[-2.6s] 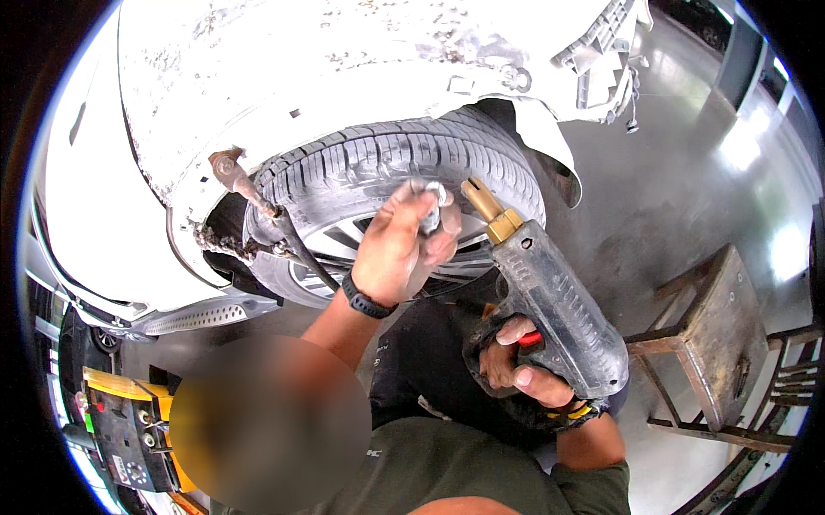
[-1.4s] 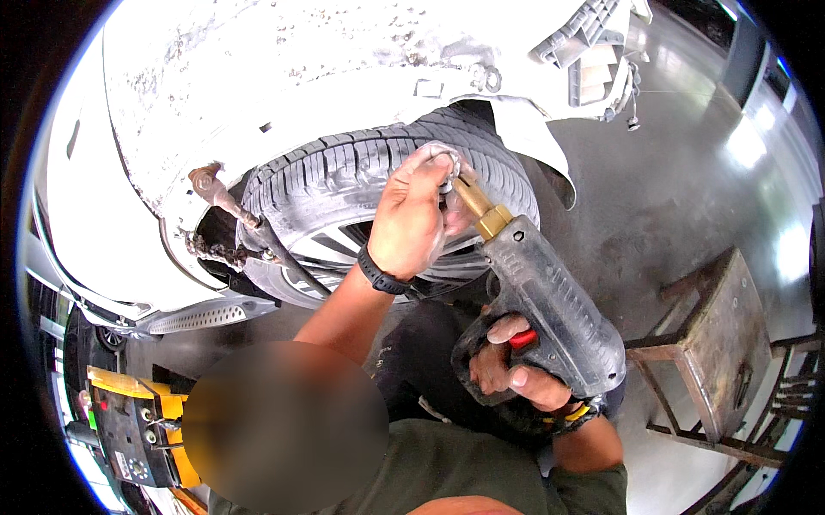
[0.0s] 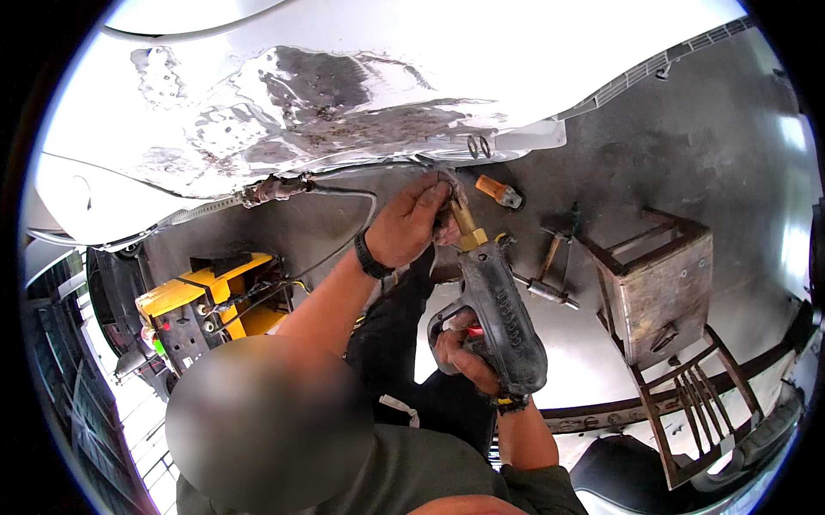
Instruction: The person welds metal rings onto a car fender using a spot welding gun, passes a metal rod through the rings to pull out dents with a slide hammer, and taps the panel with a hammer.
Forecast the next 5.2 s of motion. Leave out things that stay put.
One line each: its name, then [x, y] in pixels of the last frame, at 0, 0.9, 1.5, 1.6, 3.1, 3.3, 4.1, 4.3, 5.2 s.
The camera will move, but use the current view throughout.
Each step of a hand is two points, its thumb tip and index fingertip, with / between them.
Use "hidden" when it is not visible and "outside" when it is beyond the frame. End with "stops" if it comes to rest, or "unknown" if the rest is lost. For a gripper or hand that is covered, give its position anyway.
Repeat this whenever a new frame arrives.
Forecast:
spot welding gun with brass tip: [496, 309] [491, 300] [497, 298] [496, 290] [487, 275] [486, 275] [494, 295] [491, 294] [483, 285]
handful of metal rings: [446, 196] [445, 182] [448, 193] [445, 185] hidden hidden [429, 177] [421, 177] [423, 173]
metal ring washer: hidden [454, 180] [454, 176] [452, 163] [462, 143] stops
left hand: [443, 186]/[458, 201] [439, 176]/[459, 189] [453, 190]/[469, 198] [459, 194]/[472, 188] [447, 158]/[461, 150] [441, 153]/[458, 144] [416, 160]/[453, 162] [412, 173]/[442, 170] [413, 162]/[440, 162]
right hand: [474, 335]/[459, 324] [456, 359]/[450, 315] [463, 353]/[453, 309] [456, 347]/[448, 302] [453, 309]/[446, 282] [446, 323]/[441, 292] [443, 348]/[448, 312] [441, 348]/[447, 315] [446, 344]/[442, 307]

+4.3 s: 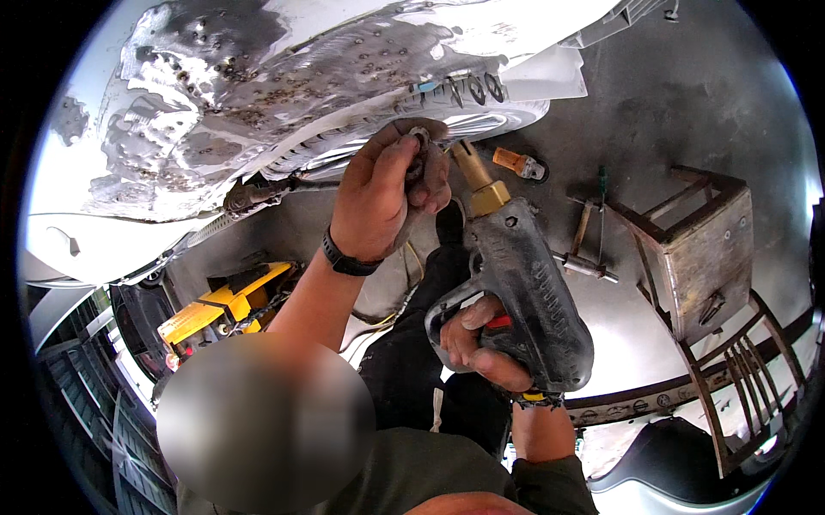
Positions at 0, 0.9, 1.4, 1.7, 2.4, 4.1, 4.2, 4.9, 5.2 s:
spot welding gun with brass tip: [528, 290] [518, 279] [524, 284] [520, 283] [504, 278] [515, 268] [514, 268] [504, 264] [503, 265]
metal ring washer: hidden [425, 131] [427, 133] [428, 135] [430, 130] [441, 111] [441, 109] [439, 93] [440, 91]
left hand: [405, 143]/[444, 134] [405, 129]/[440, 125] [401, 130]/[431, 131] [408, 134]/[438, 139] [413, 135]/[441, 125] [416, 122]/[443, 118] [424, 124]/[445, 116] [460, 132]/[437, 95] [446, 118]/[443, 104]
right hand: [470, 366]/[473, 323] [476, 362]/[466, 314] [482, 365]/[471, 317] [482, 366]/[466, 318] [460, 361]/[444, 308] [477, 347]/[461, 298] [480, 339]/[462, 294] [479, 307]/[451, 276] [430, 326]/[438, 279]

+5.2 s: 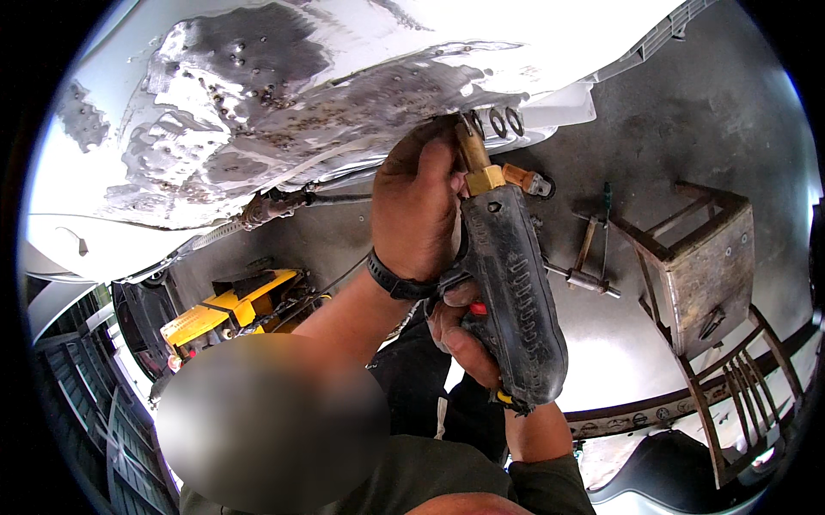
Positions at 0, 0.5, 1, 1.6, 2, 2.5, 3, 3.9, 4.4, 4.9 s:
spot welding gun with brass tip: [513, 286] [514, 288] [514, 288] [519, 277] [514, 282] [518, 288] [530, 330] [505, 294] [501, 286] [509, 285]
handful of metal rings: hidden hidden hidden hidden hidden [425, 178] [443, 185] hidden hidden hidden
metal ring washer: hidden hidden hidden hidden hidden hidden [449, 174] [452, 133] [447, 120] [447, 118]
left hand: [465, 145]/[461, 129] [444, 131]/[468, 129] [447, 134]/[470, 132] [446, 144]/[466, 131] [437, 149]/[458, 129] [417, 171]/[436, 144] [430, 180]/[452, 170] [436, 149]/[461, 144] [443, 153]/[450, 135] [457, 171]/[454, 135]
right hand: [442, 342]/[451, 298] [458, 333]/[465, 287] [493, 311]/[467, 282] [470, 315]/[465, 287] [463, 322]/[458, 299] [502, 312]/[470, 299] [493, 376]/[483, 355] [446, 362]/[444, 319] [441, 348]/[441, 301] [437, 349]/[442, 302]

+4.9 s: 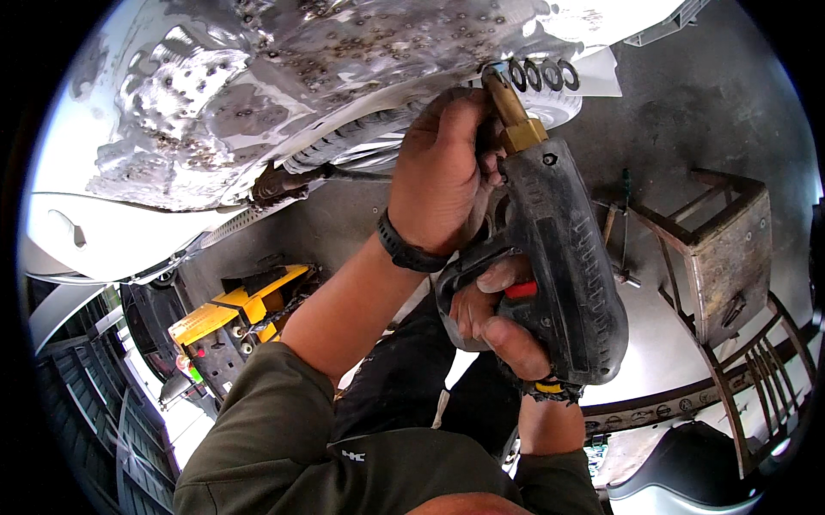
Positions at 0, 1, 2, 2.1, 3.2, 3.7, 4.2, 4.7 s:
spot welding gun with brass tip: [565, 255] [569, 251] [571, 256] [569, 256] [544, 251] [548, 248] [562, 257] [567, 256]
left hand: [497, 136]/[491, 99] [480, 92]/[500, 99] [487, 92]/[508, 99] [489, 92]/[510, 99] [467, 90]/[487, 98] [472, 87]/[490, 93] [476, 87]/[497, 100] [480, 88]/[503, 105]
right hand: [485, 333]/[490, 278] [494, 326]/[503, 266] [501, 322]/[501, 273] [514, 315]/[501, 271] [485, 319]/[483, 269] [474, 310]/[484, 263] [497, 315]/[506, 266] [497, 317]/[511, 267]

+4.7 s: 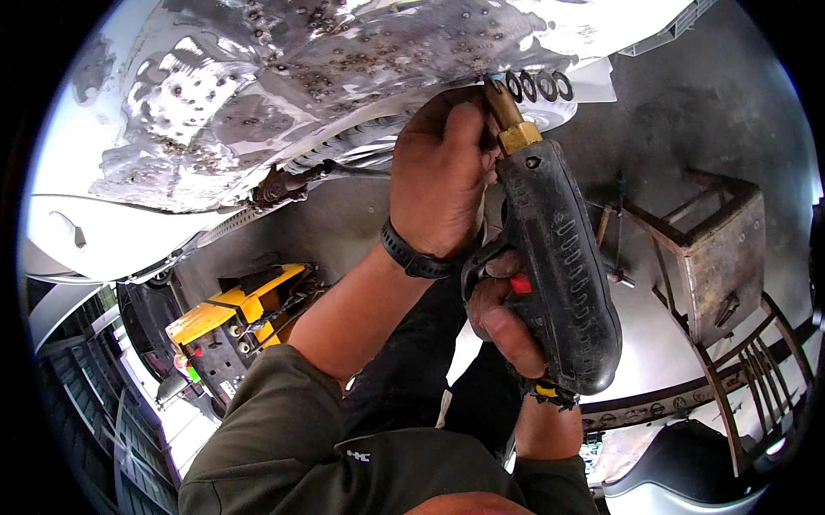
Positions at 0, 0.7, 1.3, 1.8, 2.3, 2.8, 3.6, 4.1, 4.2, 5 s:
spot welding gun with brass tip: [558, 257] [561, 307] [572, 313] [594, 309] [574, 313] [542, 309] [548, 296] [539, 302] [546, 308] [573, 291]
handful of metal rings: hidden hidden [468, 132] [467, 164] [469, 225] [481, 256] hidden hidden hidden hidden
left hand: [474, 97]/[496, 112] [472, 92]/[489, 95] [473, 91]/[485, 108] [466, 142]/[483, 130] [471, 218]/[483, 203] [483, 266]/[491, 264] [430, 333]/[426, 338] [438, 330]/[432, 342] [448, 330]/[443, 340] [510, 303]/[510, 304]
right hand: [490, 317]/[503, 268] [523, 354]/[518, 315] [535, 348]/[543, 317] [553, 351]/[561, 323] [533, 355]/[541, 325] [526, 328]/[544, 317] [542, 307]/[559, 299] [536, 307]/[547, 303] [540, 313]/[555, 310] [667, 296]/[668, 287]

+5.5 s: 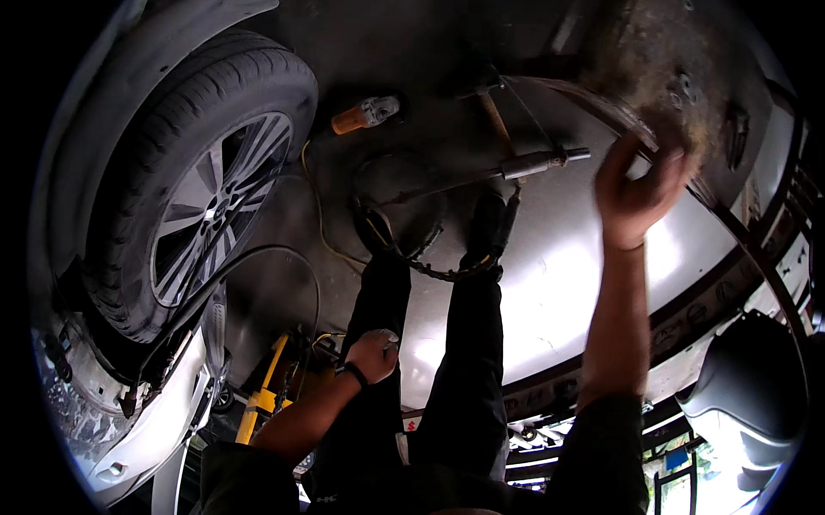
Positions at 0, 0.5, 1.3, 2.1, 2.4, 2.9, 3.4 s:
long green-handled screwdriver: [521, 103] [516, 98] [519, 71] [330, 222] [285, 89] [116, 96] [181, 19]
left hand: [391, 346]/[392, 340] [369, 331]/[372, 325] [367, 317]/[369, 312] [294, 363]/[295, 363] [214, 408]/[220, 397] [239, 390]/[247, 380] [238, 387]/[243, 378]
right hand: [620, 129]/[626, 107] [534, 121]/[540, 112] [521, 104]/[523, 91] [315, 226]/[306, 203] outside unknown

